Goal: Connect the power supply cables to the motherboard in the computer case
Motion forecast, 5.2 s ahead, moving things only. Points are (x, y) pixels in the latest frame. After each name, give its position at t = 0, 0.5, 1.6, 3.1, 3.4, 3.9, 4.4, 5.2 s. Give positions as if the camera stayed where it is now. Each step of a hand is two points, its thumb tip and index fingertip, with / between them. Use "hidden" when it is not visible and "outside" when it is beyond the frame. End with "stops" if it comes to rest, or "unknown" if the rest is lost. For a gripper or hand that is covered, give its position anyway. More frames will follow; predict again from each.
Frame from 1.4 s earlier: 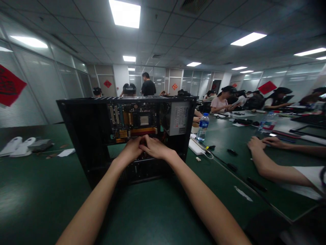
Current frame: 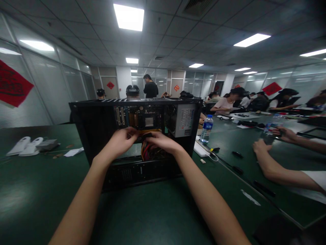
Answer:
multicolored power cable bundle with connector: (147, 148) (150, 145) (159, 148) (151, 147) (151, 147) (150, 148) (149, 149) (147, 150)
left hand: (142, 136)/(144, 136) (148, 138)/(151, 132) (155, 150)/(158, 131) (149, 142)/(150, 139) (149, 141)/(151, 139) (148, 142)/(149, 142) stops
right hand: (149, 141)/(145, 140) (153, 134)/(150, 130) (153, 140)/(146, 128) (156, 140)/(153, 139) (155, 140)/(151, 138) (157, 140)/(153, 141) (160, 143)/(157, 143) (158, 143)/(156, 143)

